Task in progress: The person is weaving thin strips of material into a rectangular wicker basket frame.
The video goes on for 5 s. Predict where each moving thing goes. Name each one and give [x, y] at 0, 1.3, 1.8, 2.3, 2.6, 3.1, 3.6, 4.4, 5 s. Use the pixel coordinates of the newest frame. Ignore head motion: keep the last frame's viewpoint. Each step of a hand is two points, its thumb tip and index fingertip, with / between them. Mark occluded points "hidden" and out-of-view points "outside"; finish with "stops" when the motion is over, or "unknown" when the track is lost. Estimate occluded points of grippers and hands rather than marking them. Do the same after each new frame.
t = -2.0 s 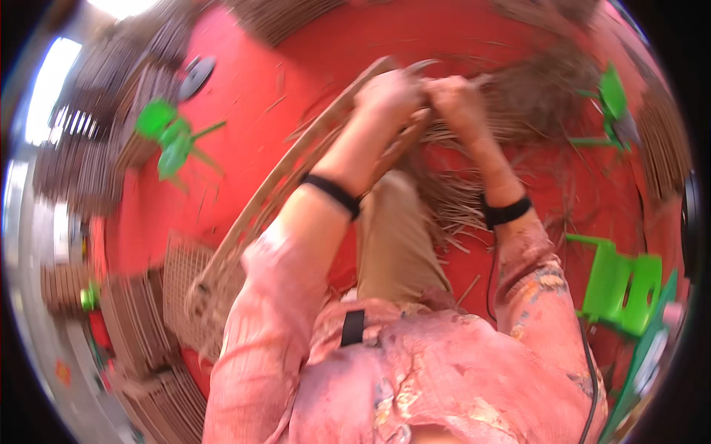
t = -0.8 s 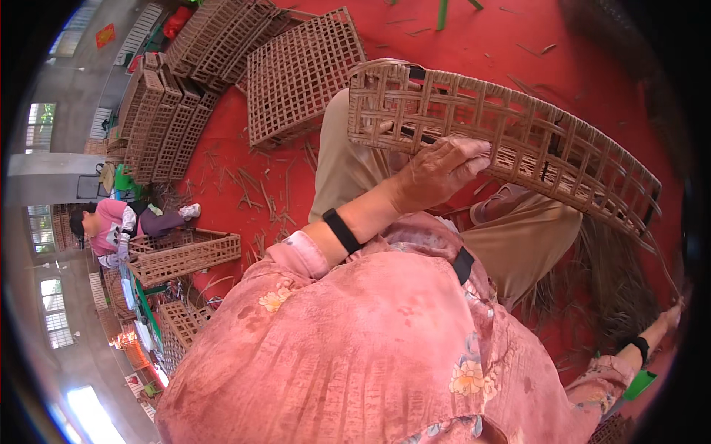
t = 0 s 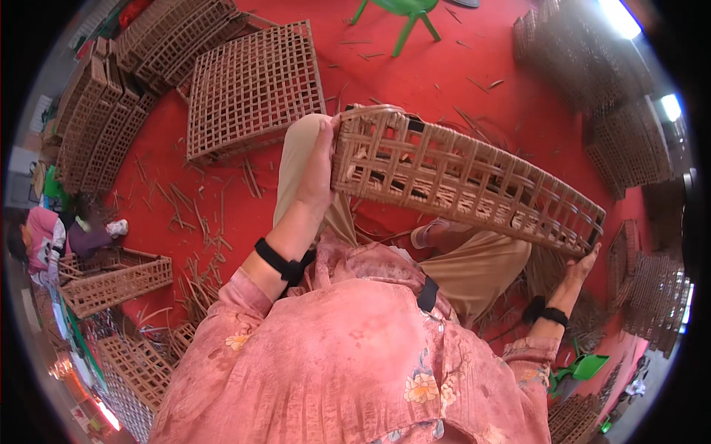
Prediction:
rectangular wicker basket frame: [467, 180] [416, 195] [416, 195] [416, 195] [416, 195] [424, 195] stops
long tan weaving strip: hidden [288, 171] [231, 229] [253, 174] [240, 187] [226, 199] [231, 199] [230, 206] [242, 187]
left hand: [324, 116]/[355, 114] [161, 127]/[178, 131] [178, 160]/[204, 173] [192, 146]/[208, 146] [167, 145]/[169, 137] [319, 187]/[314, 188] [330, 183]/[321, 189] [342, 194]/[335, 195] [347, 180]/[339, 184]
right hand: [599, 241]/[588, 231] [501, 257]/[505, 241] [504, 311]/[508, 298] [429, 229]/[435, 233] [359, 209]/[376, 212] [405, 197]/[407, 200] [398, 198]/[400, 194] [385, 206]/[389, 191] [381, 201]/[391, 189]

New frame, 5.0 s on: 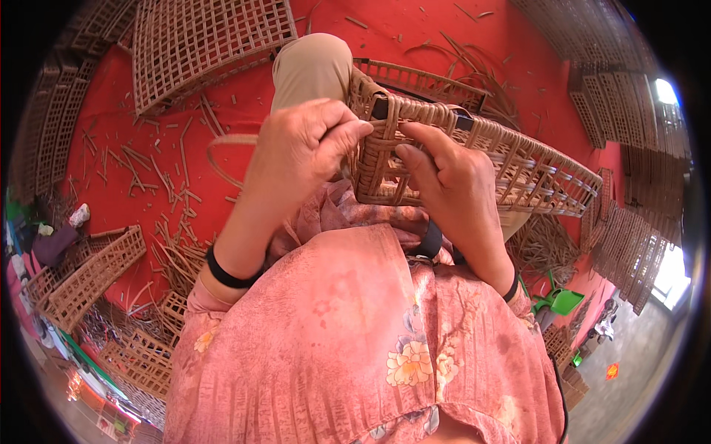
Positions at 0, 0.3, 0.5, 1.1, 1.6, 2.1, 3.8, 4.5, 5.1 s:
rectangular wicker basket frame: [461, 147] [467, 146] [469, 148] [489, 158] [493, 160] [509, 164] [517, 181] [529, 188] [507, 177]
long tan weaving strip: [214, 145] [226, 120] [235, 119] [213, 117] [229, 104] [322, 120] [488, 146] [531, 155] [517, 149]
left hand: [359, 123]/[346, 126] [367, 120]/[351, 122] [372, 124]/[357, 123] [418, 144]/[424, 134] [409, 144]/[409, 132] [475, 159]/[483, 142] [485, 149]/[486, 137] [529, 149]/[533, 143] [519, 146]/[510, 138]
right hand: [403, 149]/[411, 133] [402, 137]/[413, 135] [397, 140]/[410, 139] [476, 164]/[481, 157] [431, 149]/[437, 147] [507, 174]/[501, 169] [509, 167]/[505, 166] [548, 163]/[542, 161] [523, 158]/[521, 152]

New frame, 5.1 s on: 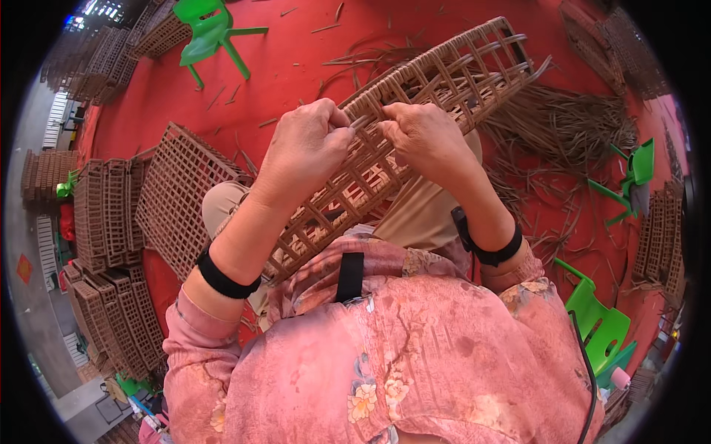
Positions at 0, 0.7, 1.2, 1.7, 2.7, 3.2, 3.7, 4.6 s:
rectangular wicker basket frame: [372, 161] [382, 156] [389, 146] [386, 142] [402, 130] [411, 125] [404, 128] [425, 117]
long tan weaving strip: [364, 125] [387, 94] [401, 84] [409, 83] [441, 59] [492, 28] [464, 44] [505, 14]
left hand: [346, 130]/[342, 130] [369, 91]/[366, 79] [391, 80]/[384, 74] [399, 86]/[391, 75] [429, 62]/[421, 57] [478, 27]/[475, 30] [451, 37]/[445, 29] [500, 17]/[494, 21]
right hand: [383, 122]/[387, 114] [404, 77]/[408, 78] [425, 66]/[427, 75] [419, 78]/[419, 89] [444, 55]/[455, 77] [508, 13]/[502, 19] [472, 43]/[478, 59] [522, 16]/[522, 13]

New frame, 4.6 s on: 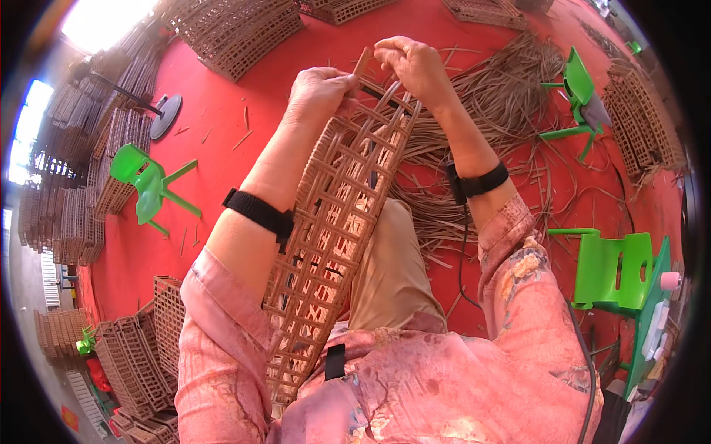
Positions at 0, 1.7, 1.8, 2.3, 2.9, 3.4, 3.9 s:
rectangular wicker basket frame: [339, 222] [350, 249] [315, 280] [282, 313] [273, 329] [288, 310] [222, 309]
left hand: [355, 75]/[355, 80] [241, 370]/[237, 356] [262, 371]/[251, 355] [272, 353]/[249, 340] [267, 348]/[247, 337] [288, 334]/[288, 321] [236, 322]/[263, 310]
right hand: [374, 57]/[376, 50] [396, 64]/[388, 66] [383, 65]/[373, 70] [274, 348]/[249, 347] [274, 345]/[251, 346] [268, 351]/[252, 338] [130, 305]/[128, 285]

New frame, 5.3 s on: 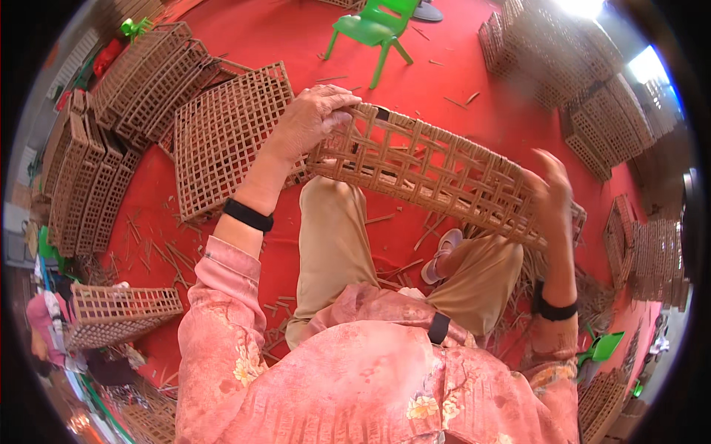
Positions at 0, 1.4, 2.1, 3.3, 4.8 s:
rectangular wicker basket frame: [433, 172] [447, 180] [454, 182] [462, 188] [470, 191]
left hand: [347, 117]/[356, 100] [384, 131]/[396, 109] [407, 122]/[411, 116] [444, 143]/[454, 129] [495, 168]/[501, 151]
right hand: [525, 173]/[536, 152] [422, 144]/[427, 121] [416, 134]/[426, 133] [479, 165]/[482, 144] [507, 170]/[507, 157]

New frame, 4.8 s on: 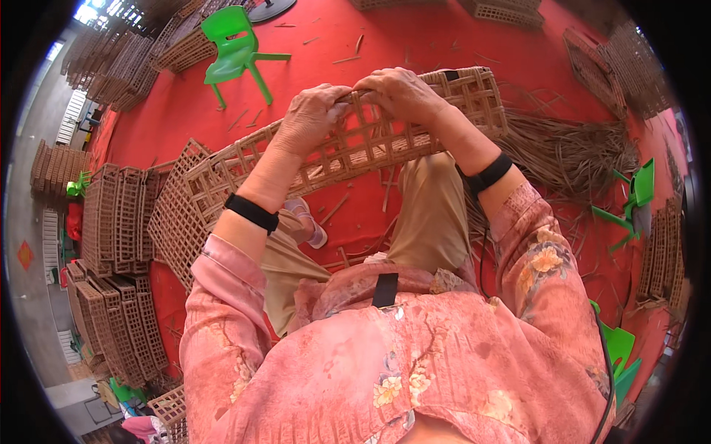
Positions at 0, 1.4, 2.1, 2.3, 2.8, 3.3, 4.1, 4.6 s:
rectangular wicker basket frame: [344, 144] [355, 149] [359, 140] [365, 138] [367, 142] [366, 143] [355, 143] [354, 149]
left hand: [349, 107]/[346, 87] [389, 95]/[393, 77] [388, 93]/[393, 82] [410, 92]/[411, 78] [426, 94]/[424, 76] [428, 93]/[424, 74] [421, 86]/[417, 77] [423, 90]/[412, 87]
right hand: [362, 99]/[359, 86] [413, 95]/[412, 73] [415, 86]/[415, 77] [447, 90]/[443, 70] [444, 91]/[438, 72] [444, 90]/[441, 70] [440, 85]/[437, 71] [438, 91]/[436, 82]

